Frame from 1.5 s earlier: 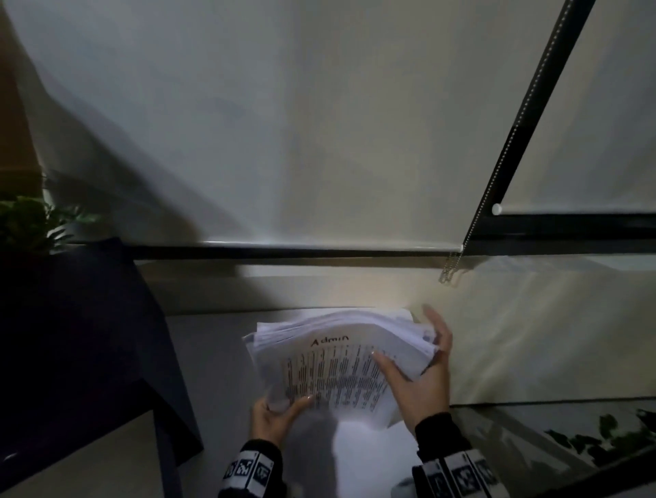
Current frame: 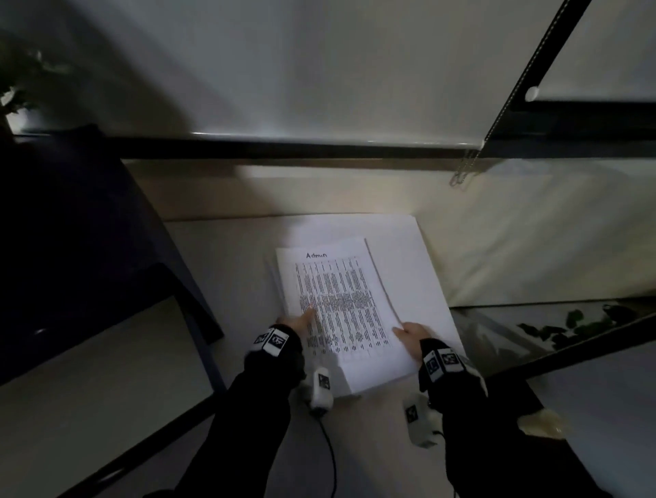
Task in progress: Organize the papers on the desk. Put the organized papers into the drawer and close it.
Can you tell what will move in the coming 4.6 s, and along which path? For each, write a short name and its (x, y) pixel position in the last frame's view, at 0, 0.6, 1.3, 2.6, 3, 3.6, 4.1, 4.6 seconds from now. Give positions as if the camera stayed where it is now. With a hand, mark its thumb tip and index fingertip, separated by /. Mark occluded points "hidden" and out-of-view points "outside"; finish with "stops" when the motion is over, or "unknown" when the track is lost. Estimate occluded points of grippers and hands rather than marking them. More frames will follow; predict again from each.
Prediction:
stack of printed white papers: (340, 313) (337, 325) (352, 218) (113, 453) (84, 394) (102, 373) (74, 404) (81, 397)
left hand: (317, 302)/(290, 322) (294, 349)/(285, 339) (277, 257)/(281, 255) outside outside (38, 458)/(42, 422) outside outside
right hand: (392, 327)/(396, 332) (379, 341)/(386, 314) (439, 258)/(434, 208) (218, 463)/outside (160, 385)/(151, 346) (156, 339)/(160, 323) (141, 414)/(117, 372) (206, 341)/(227, 342)

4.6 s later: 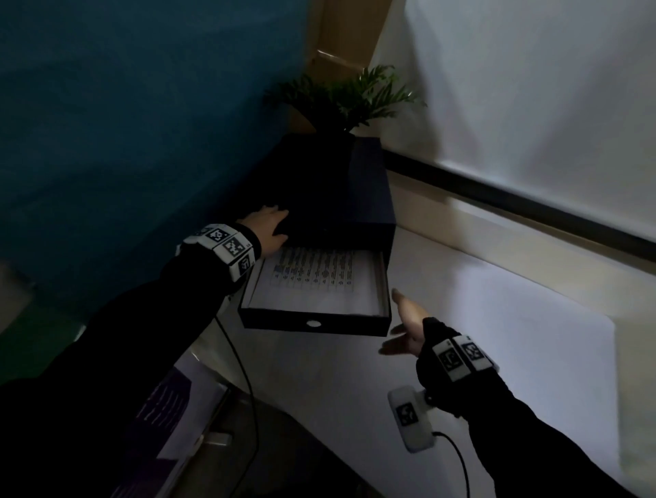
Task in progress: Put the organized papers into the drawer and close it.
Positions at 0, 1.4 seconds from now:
left hand: (286, 236)/(285, 208) (303, 229)/(304, 212)
right hand: (389, 288)/(392, 304) (400, 182)/(399, 193)

